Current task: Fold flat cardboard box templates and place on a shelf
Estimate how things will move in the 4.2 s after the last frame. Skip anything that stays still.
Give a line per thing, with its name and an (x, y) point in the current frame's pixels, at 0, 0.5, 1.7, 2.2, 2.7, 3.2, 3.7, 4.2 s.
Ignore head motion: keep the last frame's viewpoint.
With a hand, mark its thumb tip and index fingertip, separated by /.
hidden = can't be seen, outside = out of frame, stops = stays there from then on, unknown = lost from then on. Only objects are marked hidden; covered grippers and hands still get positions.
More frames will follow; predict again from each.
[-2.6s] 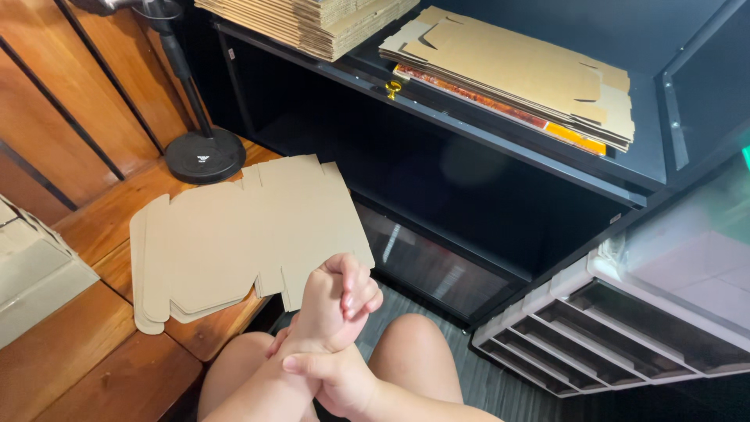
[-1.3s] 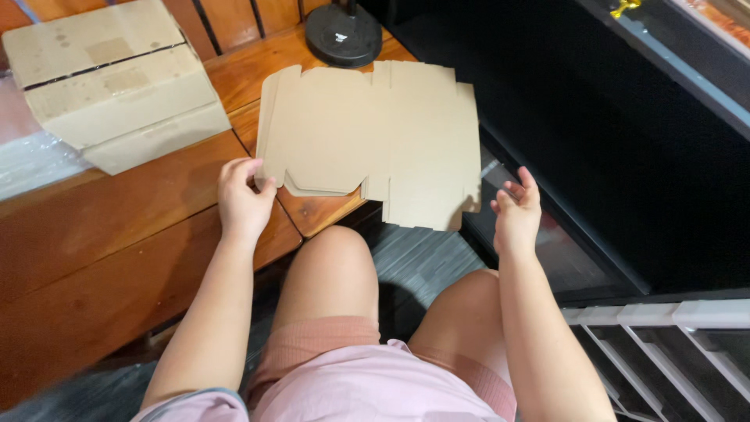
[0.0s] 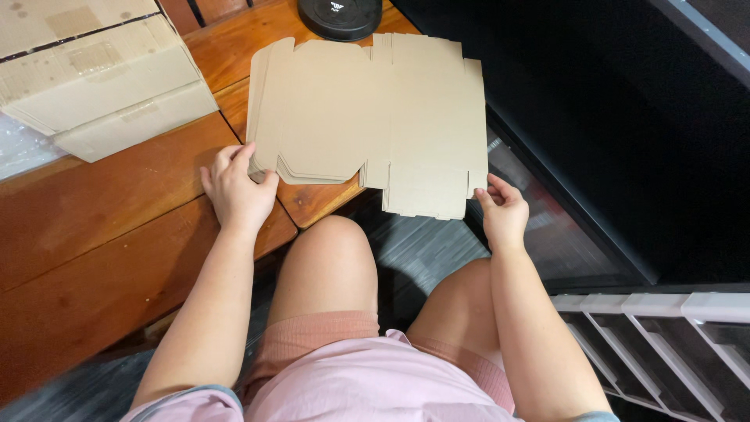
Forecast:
flat cardboard box template: (370, 117) (372, 117) (389, 119) (415, 116) (393, 118) (380, 119) (391, 102) (408, 114)
left hand: (270, 175)/(254, 148) (270, 175)/(254, 146) (318, 148)/(300, 137) (318, 139)/(307, 134) (310, 136)/(307, 132) (325, 152)/(320, 142) (329, 112)/(309, 103) (353, 103)/(341, 88)
right hand: (477, 190)/(490, 176) (482, 184)/(496, 170) (518, 188)/(536, 179) (531, 146)/(535, 137) (452, 137)/(446, 131) (428, 149)/(432, 144) (454, 155)/(455, 136) (529, 143)/(484, 133)

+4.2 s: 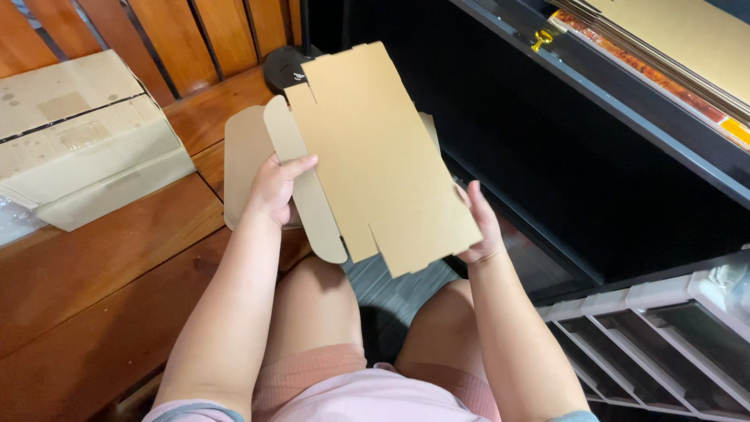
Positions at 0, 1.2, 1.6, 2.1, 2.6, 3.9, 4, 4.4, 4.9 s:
flat cardboard box template: (369, 162) (389, 82) (546, 34) outside outside (725, 31) (724, 31) (736, 53) (736, 53)
left hand: (320, 157)/(309, 145) (293, 134)/(274, 126) (404, 78)/(383, 65) outside outside (612, 3)/(595, 6) outside/(593, 10) (601, 26)/(602, 25) (315, 169)/(310, 161)
right hand: (469, 177)/(433, 172) (445, 190)/(482, 149) (587, 164)/(667, 119) outside outside outside outside outside (525, 161)/(527, 154)

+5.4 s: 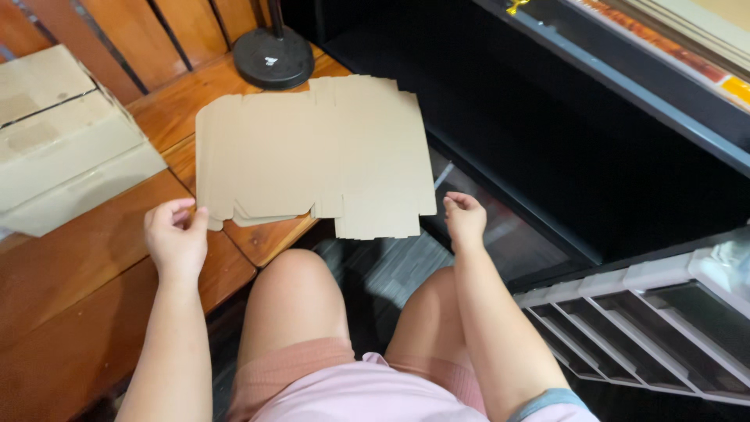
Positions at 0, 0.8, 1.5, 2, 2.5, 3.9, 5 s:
flat cardboard box template: (316, 155) (316, 155) (303, 156) (301, 155) (301, 157) (309, 154) (326, 145)
left hand: (203, 212)/(190, 202) (232, 219)/(203, 199) (228, 218)/(198, 198) (231, 217)/(197, 201) (230, 217)/(196, 200) (232, 218)/(205, 202) (246, 129)/(256, 112)
right hand: (445, 199)/(446, 195) (425, 204)/(436, 191) (424, 199)/(434, 186) (407, 208)/(431, 183) (401, 216)/(428, 185) (416, 207)/(442, 184) (413, 207)/(439, 181)

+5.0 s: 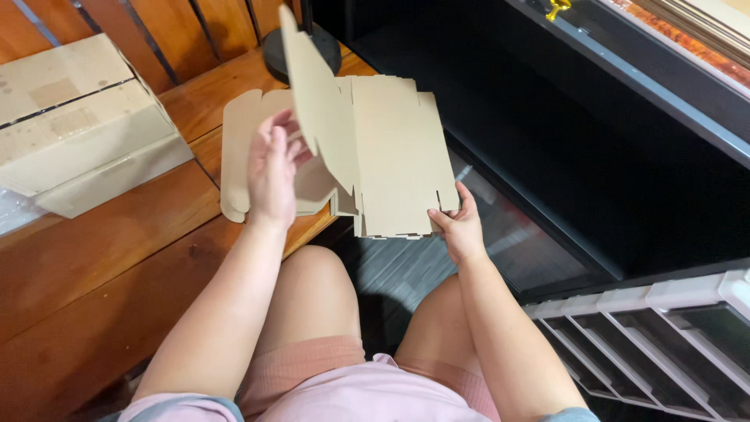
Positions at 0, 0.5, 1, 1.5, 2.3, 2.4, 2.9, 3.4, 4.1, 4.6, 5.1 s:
flat cardboard box template: (357, 147) (406, 125) (412, 148) (412, 147) (374, 103) (372, 99) (366, 118) (419, 108) outside outside outside
left hand: (276, 126)/(285, 109) (388, 165)/(387, 159) (368, 174)/(355, 168) (386, 150)/(368, 151) (382, 137)/(361, 126) (382, 135)/(360, 124) (299, 122)/(297, 120) (284, 127)/(287, 137) outside outside outside
right hand: (430, 211)/(459, 186) (426, 207)/(450, 184) (434, 210)/(457, 189) (438, 209)/(460, 185) (410, 195)/(418, 186) (405, 194)/(414, 185) (440, 202)/(456, 184) (540, 208)/(558, 177) outside outside outside

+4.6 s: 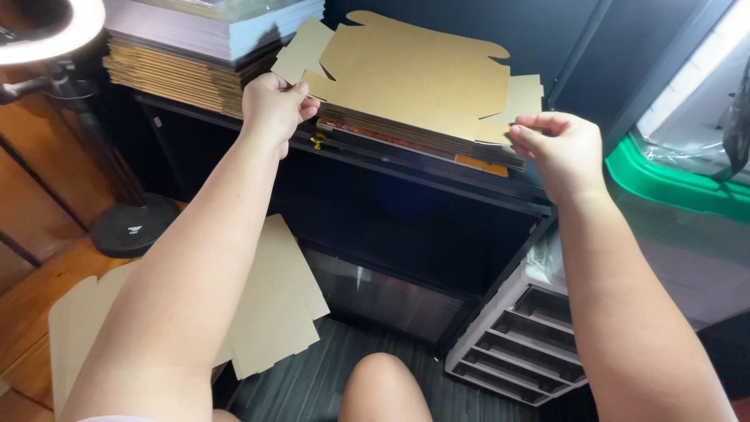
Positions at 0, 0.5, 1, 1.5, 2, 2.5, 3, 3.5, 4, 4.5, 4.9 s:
flat cardboard box template: (410, 80) (409, 91) (410, 101) stops
flat cardboard box template: (252, 299) (252, 299) (252, 299) (252, 299) (252, 299) (252, 299) (252, 299) (252, 299) (153, 319) (158, 317) (151, 319)
left hand: (301, 85)/(300, 93) (316, 94)/(315, 97) (323, 101)/(315, 109) (321, 102)/(283, 100) (285, 195)/(256, 182) (85, 370)/(62, 370) outside (99, 417)/(49, 410) (95, 414)/(55, 413) (88, 416)/(49, 414) (63, 404)/(43, 409)
right hand: (510, 129)/(518, 122) (495, 129)/(506, 127) (495, 135)/(506, 135) (500, 135)/(516, 131) (415, 181)/(421, 175) (310, 284)/(313, 279) (325, 307)/(331, 292) (314, 312)/(325, 294) stops

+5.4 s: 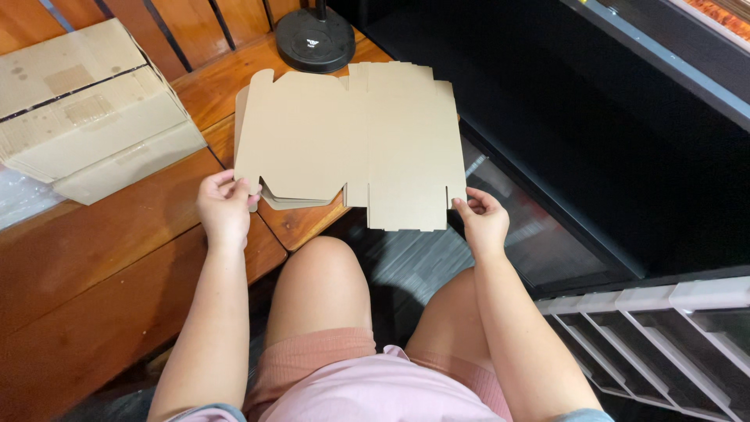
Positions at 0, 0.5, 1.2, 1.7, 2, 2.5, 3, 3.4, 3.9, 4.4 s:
flat cardboard box template: (354, 141) (352, 142) (348, 139) (348, 139) (347, 139) (335, 130) (329, 127) (307, 121) (306, 133) (319, 137)
left hand: (244, 179)/(232, 174) (253, 184)/(239, 170) (256, 184)/(241, 169) (260, 186)/(245, 168) (261, 186)/(244, 168) (262, 185)/(247, 167) (262, 185)/(247, 167) (263, 184)/(249, 168) (261, 186)/(252, 171) (286, 156)/(278, 149)
right hand: (455, 202)/(467, 191) (460, 197)/(473, 185) (476, 194)/(476, 184) (475, 193)/(478, 183) (474, 190)/(479, 179) (501, 152)/(454, 142) (389, 150)/(393, 140) (381, 161)/(393, 153) (371, 176)/(378, 155) (410, 186)/(411, 158)

